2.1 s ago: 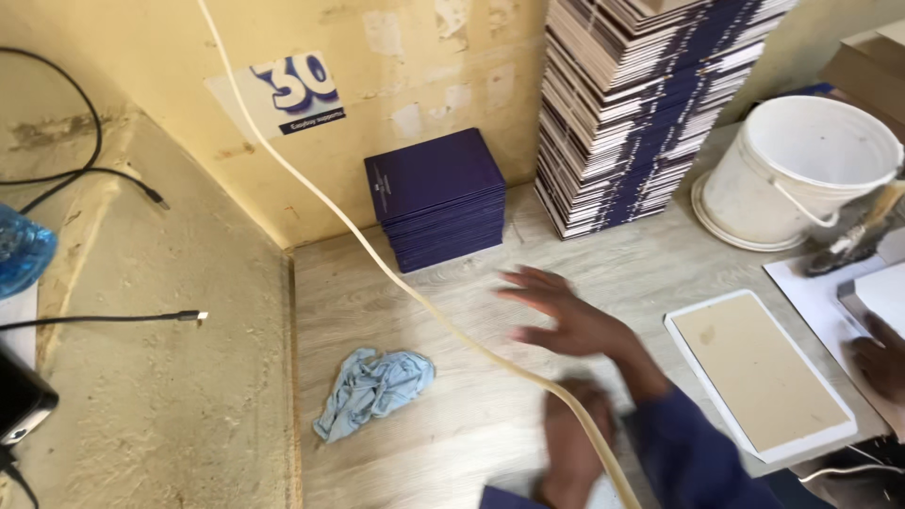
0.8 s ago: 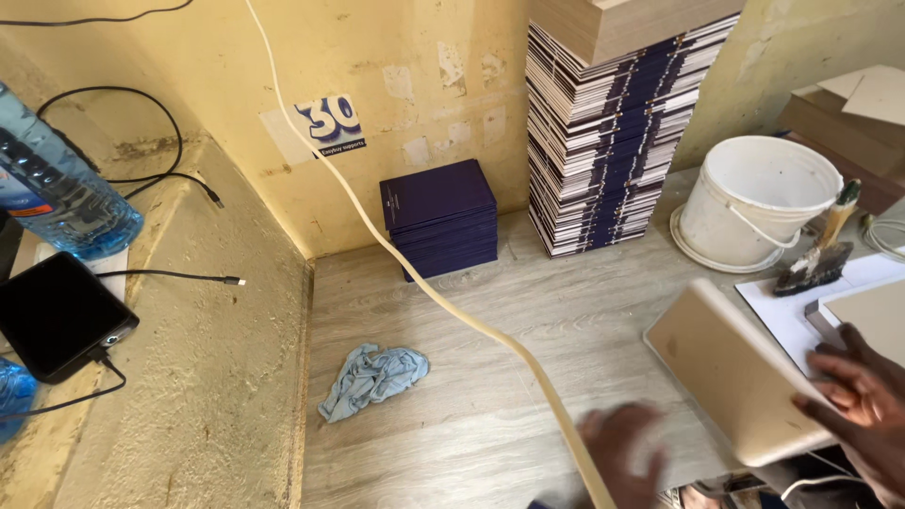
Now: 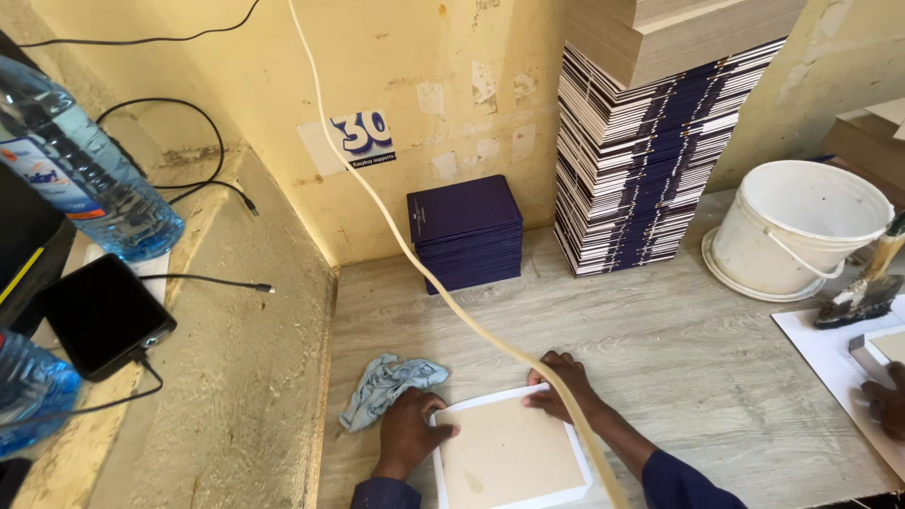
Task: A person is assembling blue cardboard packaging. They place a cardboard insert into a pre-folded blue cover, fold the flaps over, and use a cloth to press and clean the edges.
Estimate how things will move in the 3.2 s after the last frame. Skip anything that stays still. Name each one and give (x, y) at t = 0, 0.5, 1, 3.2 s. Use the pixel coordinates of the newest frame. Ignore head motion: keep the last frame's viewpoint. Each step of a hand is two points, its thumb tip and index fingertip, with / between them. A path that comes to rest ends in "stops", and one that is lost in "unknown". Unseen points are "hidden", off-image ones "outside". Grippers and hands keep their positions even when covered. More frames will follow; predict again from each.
cardboard panel with blue cover: (509, 450) (504, 448) (497, 452) (517, 486)
left hand: (461, 440)/(447, 422) (483, 436)/(470, 411) (484, 434)/(471, 405) outside
right hand: (513, 417)/(530, 396) (484, 442)/(482, 426) (500, 456)/(505, 416) (516, 459)/(485, 386)

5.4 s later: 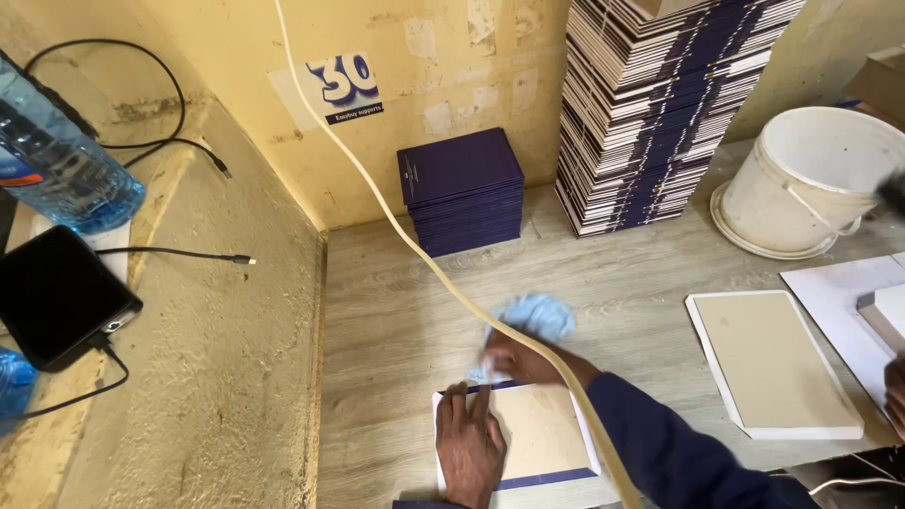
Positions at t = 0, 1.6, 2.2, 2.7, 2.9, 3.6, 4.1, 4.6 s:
cardboard panel with blue cover: (520, 436) (508, 490) (502, 470) (504, 471) (507, 475) (521, 467) (523, 468) (521, 450)
light blue cloth: (532, 322) (567, 310) stops
left hand: (486, 424)/(486, 391) outside (448, 455)/(451, 451) (445, 449)/(439, 440) (448, 451)/(442, 442) (444, 445)/(448, 428) (453, 443)/(464, 435) (458, 393)/(464, 389)
right hand: (491, 377)/(486, 377) (505, 428)/(495, 425) (527, 422)/(521, 410) (533, 410)/(518, 397) (531, 413)/(517, 407) (544, 395)/(542, 391) (550, 398)/(547, 395) (517, 366)/(524, 379)

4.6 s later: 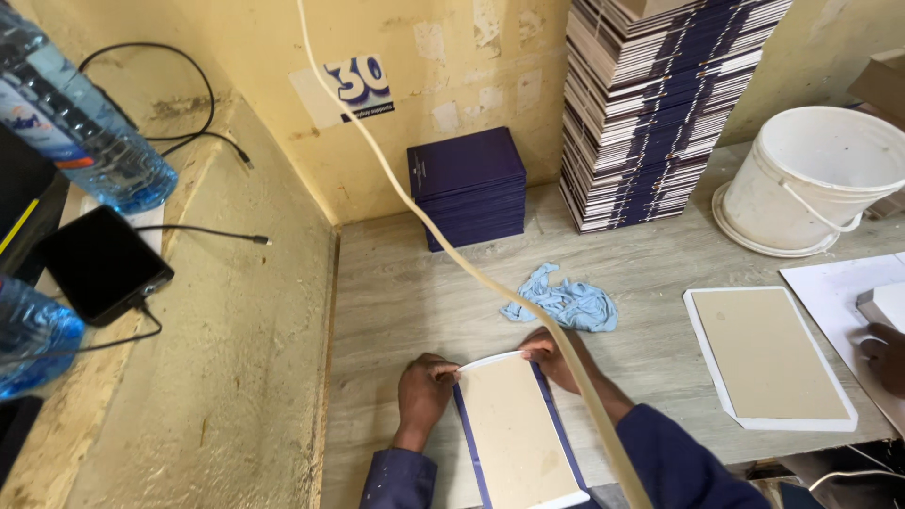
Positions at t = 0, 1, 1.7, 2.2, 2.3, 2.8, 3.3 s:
cardboard panel with blue cover: (518, 433) (506, 439) (505, 450) (495, 460) (505, 445) (518, 460) (508, 445)
light blue cloth: (566, 303) (511, 342) (536, 351) (556, 286) stops
left hand: (460, 377)/(465, 374) (477, 415)/(474, 399) (484, 423)/(485, 417) unknown
right hand: (515, 352)/(522, 365) (483, 384)/(502, 394) (531, 387)/(534, 396) (472, 444)/(458, 411) (493, 426)/(495, 390) (495, 397)/(496, 411) (491, 384)/(482, 374)

